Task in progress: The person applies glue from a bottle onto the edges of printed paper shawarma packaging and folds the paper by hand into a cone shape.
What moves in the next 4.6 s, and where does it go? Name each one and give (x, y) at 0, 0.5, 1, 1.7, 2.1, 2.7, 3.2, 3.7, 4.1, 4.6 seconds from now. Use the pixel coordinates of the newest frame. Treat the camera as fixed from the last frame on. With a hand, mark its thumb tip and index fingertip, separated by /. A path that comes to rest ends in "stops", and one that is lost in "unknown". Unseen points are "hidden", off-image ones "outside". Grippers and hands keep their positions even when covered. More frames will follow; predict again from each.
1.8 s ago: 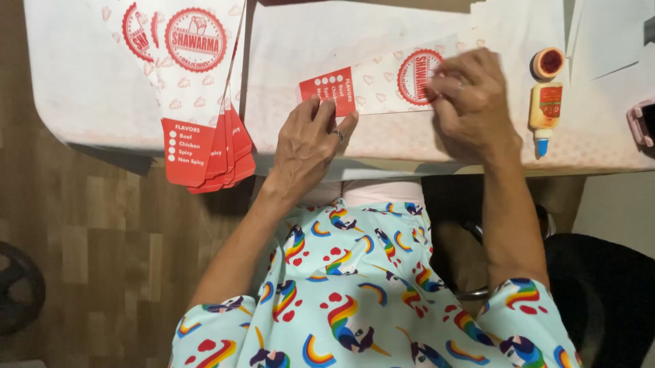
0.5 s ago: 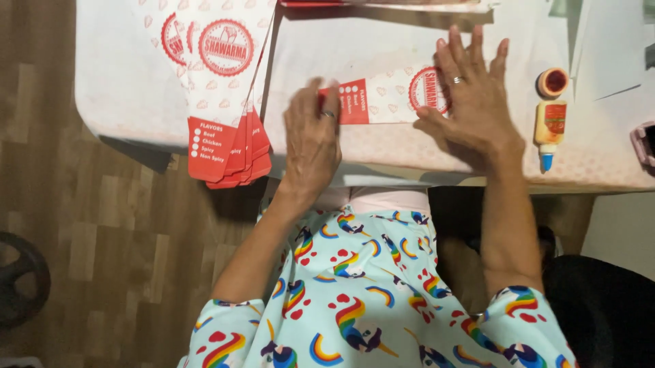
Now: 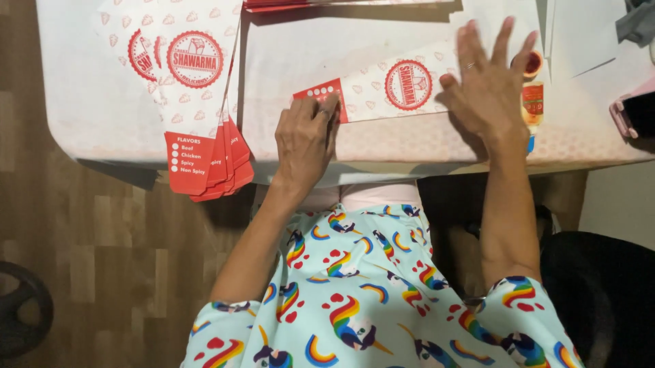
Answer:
glue bottle with blue tip: (533, 107) (533, 107) (533, 107) (540, 103) (544, 101) (496, 103) (514, 101) (392, 118) (380, 110) (530, 101)
red and white shawarma wrapper: (381, 89) (379, 89) (369, 139) (184, 64) (192, 88) stops
red and white shawarma wrapper: hidden hidden outside (381, 95) (384, 94) (387, 94) (391, 93) (388, 87) (392, 85) (379, 92)
left hand: (334, 109)/(334, 98) (302, 115)/(287, 83) (354, 156)/(379, 140) (220, 91)/(225, 89) (349, 121)/(347, 121) (340, 97)/(332, 98) (338, 94)/(333, 96) (339, 88)/(333, 92) (339, 100)/(338, 97) (335, 108)/(332, 121)
right hand: (435, 85)/(463, 25) (446, 150)/(474, 90) outside (505, 95)/(500, 85) (540, 94)/(553, 92) (486, 99)/(510, 96) (509, 93)/(530, 97) (390, 119)/(407, 108) (387, 110)/(401, 104) (538, 95)/(540, 82)

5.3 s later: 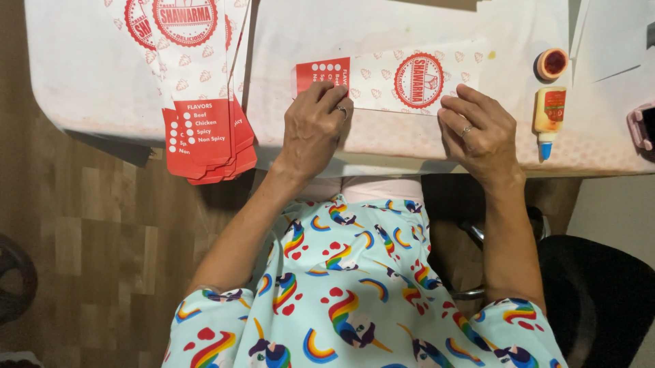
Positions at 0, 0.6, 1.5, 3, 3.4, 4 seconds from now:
red and white shawarma wrapper: (391, 83) (387, 82) (387, 78) (387, 96) (374, 108) (202, 66)
red and white shawarma wrapper: hidden hidden hidden hidden outside (394, 77)
left hand: (344, 101)/(344, 108) (343, 107)/(355, 107) (359, 93)/(356, 65) (372, 131)/(377, 110) (318, 128)/(320, 117) (263, 75)/(264, 58)
right hand: (440, 111)/(438, 113) (407, 89)/(415, 69) (409, 106)/(416, 45) (499, 78)/(514, 49) outside (538, 105)/(572, 87)

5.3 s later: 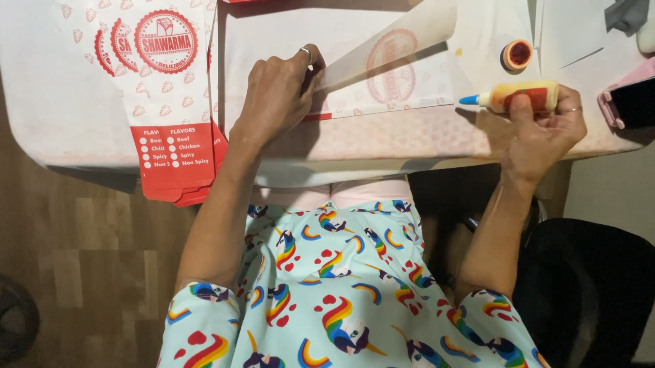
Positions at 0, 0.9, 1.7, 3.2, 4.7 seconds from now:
glue bottle with blue tip: (515, 98) (341, 110) (497, 98) (501, 104) (501, 104)
red and white shawarma wrapper: (370, 78) (367, 72) (360, 85) (355, 85) (366, 85)
left hand: (316, 69)/(312, 71) (317, 68)/(316, 67) (296, 114)/(298, 114) (305, 116)/(305, 124) (318, 113)/(318, 69)
right hand: (515, 91)/(532, 92) (342, 109)/(357, 98) (495, 86)/(495, 81) (374, 107)/(371, 47) (383, 170)/(407, 95)

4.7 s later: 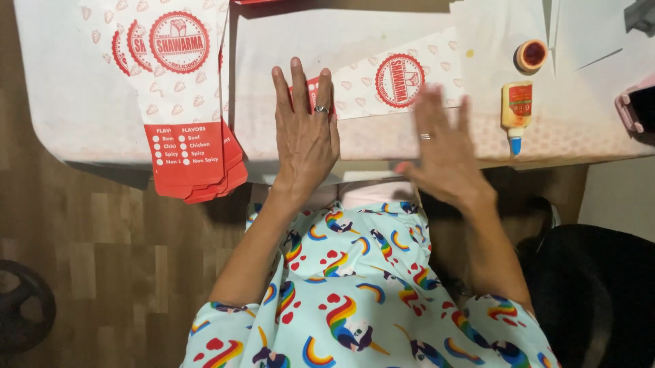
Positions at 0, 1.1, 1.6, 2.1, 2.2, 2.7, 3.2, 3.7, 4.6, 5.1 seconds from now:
glue bottle with blue tip: (516, 111) (516, 111) (516, 111) (516, 111) (516, 111) (516, 111) (518, 97) (449, 97) (431, 100) (323, 112)
red and white shawarma wrapper: (375, 86) (374, 87) (373, 85) (334, 91) (244, 68) (170, 84) stops
red and white shawarma wrapper: hidden hidden hidden hidden outside (364, 83) (374, 83) (379, 83) (375, 78) (377, 69)
left hand: (326, 113)/(327, 70) (356, 112)/(354, 118) (361, 152)/(354, 117) (281, 137)/(270, 112) (217, 112)/(187, 88) (287, 110)/(283, 94) (327, 105)/(328, 105) (320, 88)/(317, 85) (318, 81)/(317, 85) (320, 86)/(322, 85)
right hand: (391, 171)/(416, 97) (423, 105)/(426, 107) (443, 130)/(441, 104) outside outside (437, 97)/(436, 89) (517, 92)/(536, 88) (449, 96)/(466, 86) (435, 96)/(452, 91) (335, 113)/(350, 101)

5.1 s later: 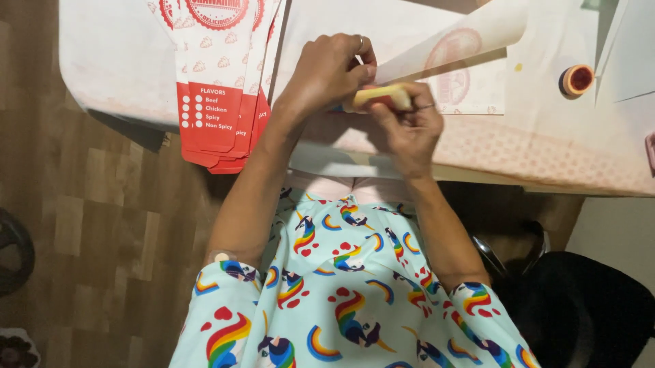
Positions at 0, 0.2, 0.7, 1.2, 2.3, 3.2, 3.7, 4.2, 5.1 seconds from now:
glue bottle with blue tip: (379, 99) (503, 98) (572, 118) (572, 118) (572, 118) (572, 118) (572, 118) (572, 118) (559, 126)
red and white shawarma wrapper: (430, 65) (421, 79) (420, 82) (418, 82) (417, 83) (418, 80) (416, 85) (348, 75) (228, 55)
left hand: (368, 73)/(369, 72) (373, 98)/(375, 97) (362, 104)/(358, 113) (363, 105)/(362, 112) (398, 96)/(414, 63) (361, 107)/(373, 71) (376, 112)/(391, 94) (306, 103)/(300, 81) (374, 103)/(375, 103)
right hand: (383, 103)/(400, 93) (515, 97)/(535, 86) (493, 105)/(492, 105) (476, 105)/(476, 108) (432, 110)/(451, 43) (460, 106)/(494, 29) (472, 142)/(524, 92) outside (560, 114)/(582, 109)

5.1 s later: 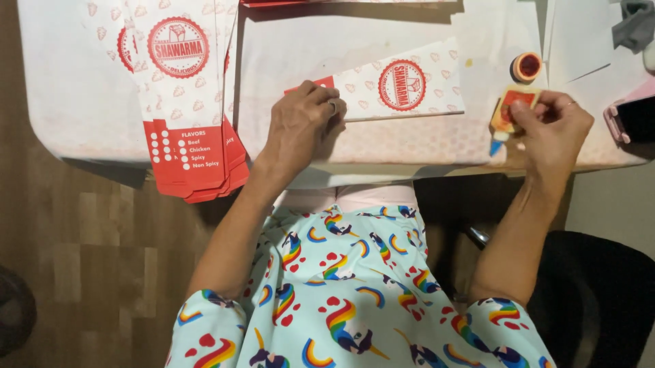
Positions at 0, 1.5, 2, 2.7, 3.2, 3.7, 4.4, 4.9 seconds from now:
glue bottle with blue tip: (513, 113) (431, 106) (324, 108) (508, 114) (508, 114) (508, 114) (508, 114) hidden
red and white shawarma wrapper: (375, 92) (380, 77) (378, 67) (379, 89) (377, 89) (374, 86) (372, 93) (368, 126)
left hand: (336, 114)/(336, 115) (325, 76)/(323, 82) (321, 76)/(322, 84) (329, 113)/(328, 121) (337, 118)/(339, 120) (356, 114)/(341, 116) (377, 170)/(351, 100) (338, 160)/(346, 153)
right hand: (516, 101)/(535, 94) (440, 107)/(463, 102) (343, 110)/(363, 99) (448, 105)/(445, 105) (423, 101)/(422, 99) (386, 111)/(393, 56) (382, 144)/(399, 70) (486, 67)/(491, 57)

